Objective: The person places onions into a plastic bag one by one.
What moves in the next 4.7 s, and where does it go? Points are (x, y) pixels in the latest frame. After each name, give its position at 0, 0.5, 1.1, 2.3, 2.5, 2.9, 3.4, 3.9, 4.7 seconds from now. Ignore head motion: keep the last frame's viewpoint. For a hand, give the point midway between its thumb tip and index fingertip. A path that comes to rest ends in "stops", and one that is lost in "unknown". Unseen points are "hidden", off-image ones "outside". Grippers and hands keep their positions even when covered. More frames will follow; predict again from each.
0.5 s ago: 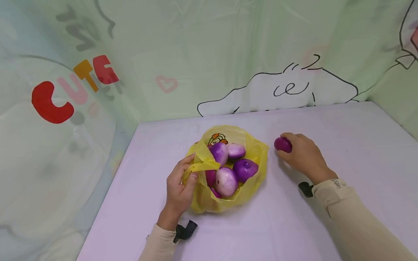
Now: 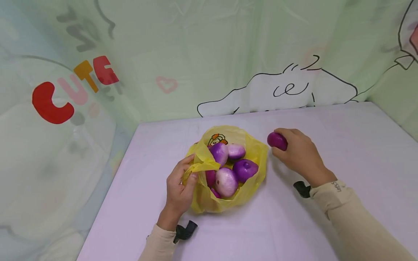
dark purple onion: (278, 141) (265, 142) (249, 149) (227, 169) (226, 171) (223, 173) (223, 173) (220, 174) (217, 174)
right hand: (284, 140) (271, 142) (254, 151) (230, 169) (228, 170) (226, 172) stops

